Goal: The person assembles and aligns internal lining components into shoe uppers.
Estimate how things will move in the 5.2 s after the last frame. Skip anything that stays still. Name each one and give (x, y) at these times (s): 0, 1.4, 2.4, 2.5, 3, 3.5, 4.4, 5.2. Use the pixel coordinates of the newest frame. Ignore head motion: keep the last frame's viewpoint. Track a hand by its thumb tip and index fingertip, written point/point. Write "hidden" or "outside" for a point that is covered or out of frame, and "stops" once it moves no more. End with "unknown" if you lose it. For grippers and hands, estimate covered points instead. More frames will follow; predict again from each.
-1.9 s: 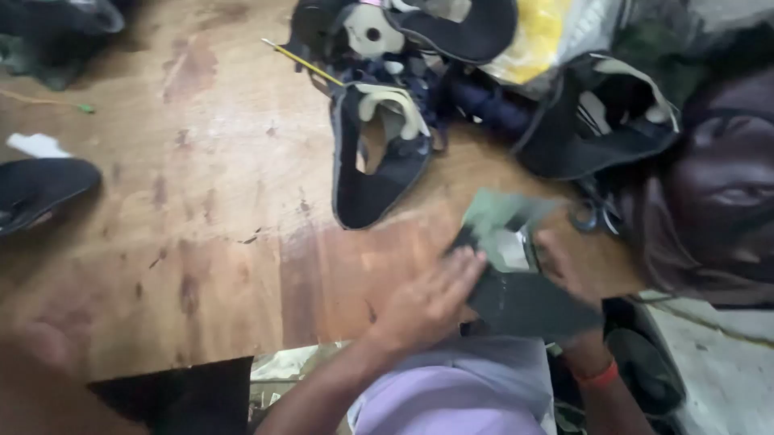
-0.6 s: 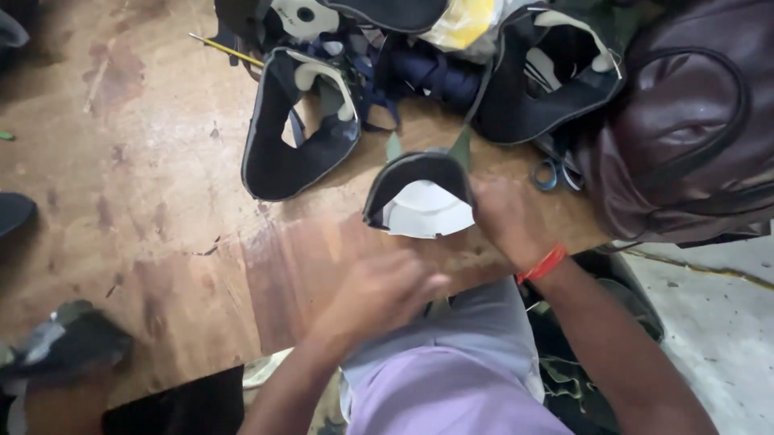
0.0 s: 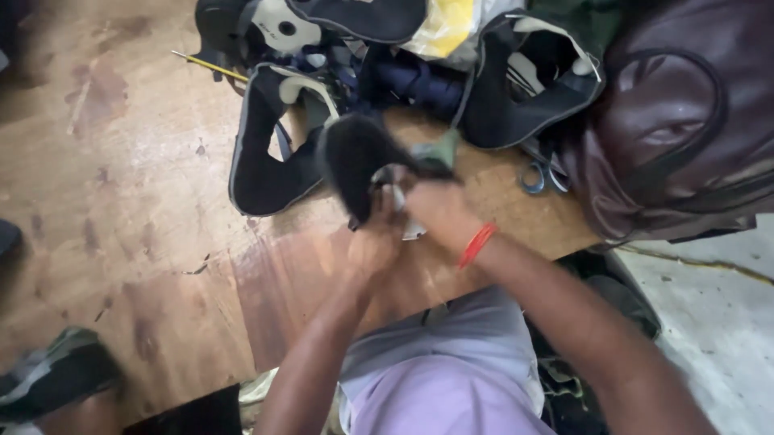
black and green shoe upper: (381, 169) (388, 169) (413, 170) (410, 178) (408, 185) (430, 185) (389, 194) (414, 190)
left hand: (395, 223)/(409, 195) (425, 238)/(416, 226) (444, 226)/(431, 188) (441, 226)/(429, 186) (424, 229)/(414, 178) (384, 204)/(388, 181) (385, 230)/(382, 195) (418, 207)/(421, 198)
right hand: (420, 203)/(417, 201) (412, 188)/(418, 176) (424, 202)/(425, 197) (419, 192)/(415, 175) (405, 221)/(409, 170) (413, 235)/(402, 204) (424, 232)/(424, 231) (433, 223)/(429, 194)

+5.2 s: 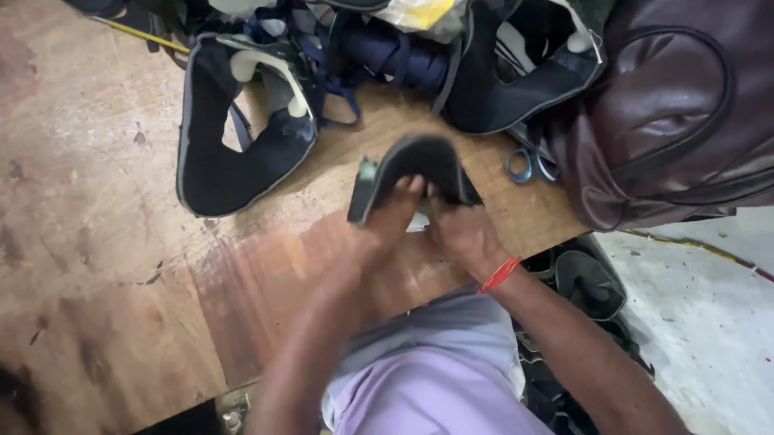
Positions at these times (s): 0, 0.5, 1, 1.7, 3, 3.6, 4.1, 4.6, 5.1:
black and green shoe upper: (411, 175) (406, 188) (409, 179) (411, 177) (351, 193) (347, 188) (359, 209) (375, 208) (385, 181)
left hand: (415, 192)/(418, 182) (402, 217)/(408, 193) (398, 224)/(407, 196) (396, 257)/(396, 262) (365, 202)/(378, 180) (362, 201)/(367, 184) (359, 213)/(361, 195) (391, 215)/(390, 179) (397, 188)/(403, 165)
right hand: (435, 213)/(430, 181) (436, 213)/(432, 206) (432, 205)/(420, 187) (414, 220)/(404, 201) (395, 206)/(396, 197) (395, 188)/(399, 189) (406, 209)/(407, 199) (404, 203)/(394, 174) (425, 196)/(419, 181)

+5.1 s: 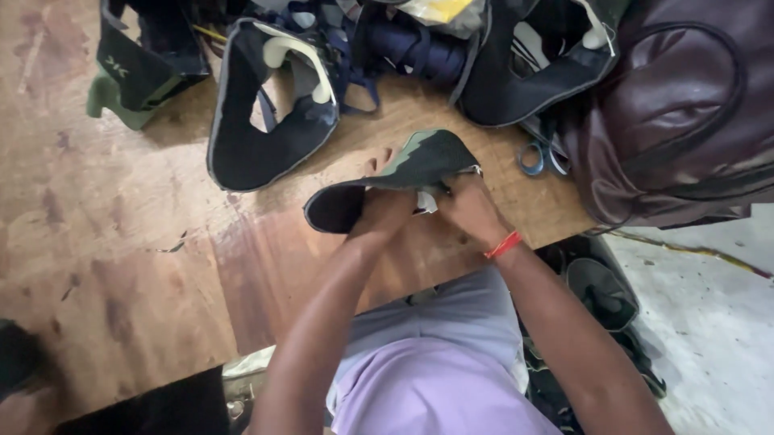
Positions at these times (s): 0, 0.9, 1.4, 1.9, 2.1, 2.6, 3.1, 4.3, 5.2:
black and green shoe upper: (397, 175) (389, 177) (395, 189) (392, 197) (389, 196) (401, 197) (404, 202) (452, 191) (445, 185)
left hand: (408, 183)/(415, 161) (397, 184)/(405, 158) (402, 190)/(407, 172) (390, 206)/(391, 178) (387, 208)/(389, 176) (391, 230)/(393, 196) (431, 251)/(436, 221) (416, 217)/(404, 189) (402, 197)/(403, 189)
right hand: (434, 192)/(429, 177) (425, 201)/(432, 194) (429, 215)/(430, 205) (410, 265)/(415, 216) (392, 262)/(405, 206) (415, 221)/(411, 206) (419, 239)/(411, 222) (435, 198)/(422, 176) (419, 189)/(422, 160)

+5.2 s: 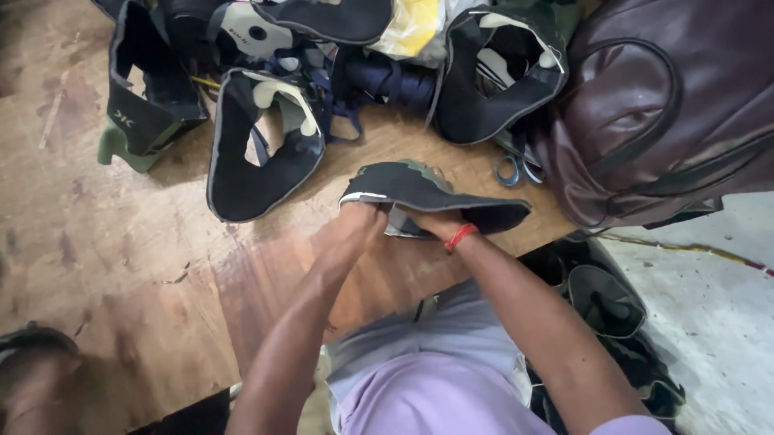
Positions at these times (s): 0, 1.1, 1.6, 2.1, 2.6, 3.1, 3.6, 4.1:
black and green shoe upper: (423, 199) (419, 200) (417, 207) (430, 199) (433, 189) (432, 189) (428, 193) (440, 189)
left hand: (383, 212)/(385, 206) (383, 206)/(385, 195) (381, 223)/(383, 212) (389, 220)/(393, 199) (389, 207)/(394, 183) (392, 220)/(391, 205) (399, 218)/(404, 198) (404, 223)/(403, 220)
right hand: (399, 205)/(401, 178) (400, 204)/(404, 190) (404, 194)/(411, 184) (415, 209)/(411, 189) (420, 204)/(413, 177) (416, 192)/(406, 177) (419, 189)/(415, 181) (433, 189)/(429, 178)

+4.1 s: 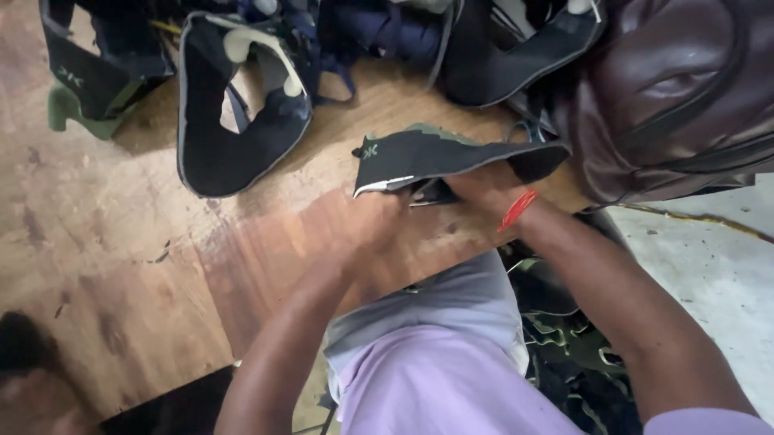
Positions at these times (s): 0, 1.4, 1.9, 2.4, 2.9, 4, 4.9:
black and green shoe upper: (445, 161) (435, 172) (439, 171) (449, 171) (447, 169) (449, 179) (451, 187)
left hand: (405, 198)/(403, 194) (398, 185)/(408, 167) (400, 193)/(406, 185) (402, 200)/(418, 182) (410, 197)/(409, 173) (384, 229)/(386, 226) (430, 245)/(408, 219)
right hand: (439, 161)/(433, 148) (449, 197)/(431, 172) (441, 207)/(442, 182) (464, 201)/(433, 181) (461, 198)/(428, 172) (446, 236)/(424, 200) (425, 279)/(418, 222)

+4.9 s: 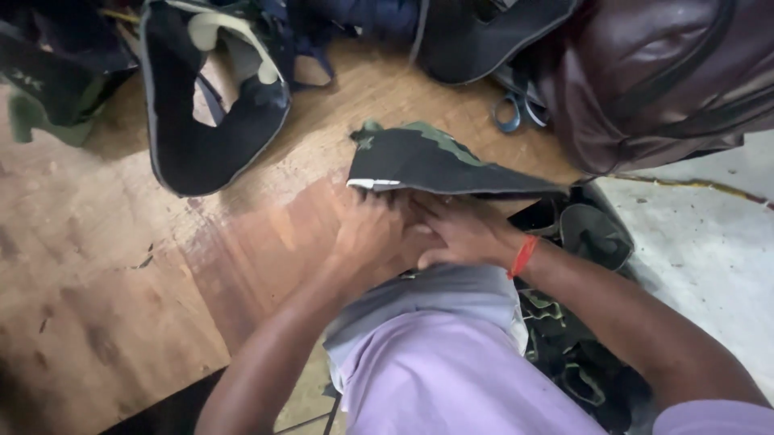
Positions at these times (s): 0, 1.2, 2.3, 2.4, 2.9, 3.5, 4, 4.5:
black and green shoe upper: (441, 167) (465, 150) outside outside outside hidden hidden hidden
black shoe upper with cream padding: (215, 97) (215, 97) (215, 97) (215, 97) (233, 52) outside outside outside
black and green shoe upper with white lining: (60, 73) (60, 73) (60, 73) (60, 73) (60, 73) (60, 73) (60, 73) outside
left hand: (423, 227)/(399, 202) (453, 221)/(479, 183) (421, 190)/(400, 154) (340, 152)/(294, 120) (166, 94)/(151, 97) outside outside (3, 61)/outside
right hand: (420, 262)/(409, 205) (424, 219)/(411, 195) (390, 259)/(376, 239) (390, 260)/(379, 239) (392, 256)/(375, 238) (409, 227)/(409, 200) (412, 220)/(409, 198) (406, 219)/(402, 196)

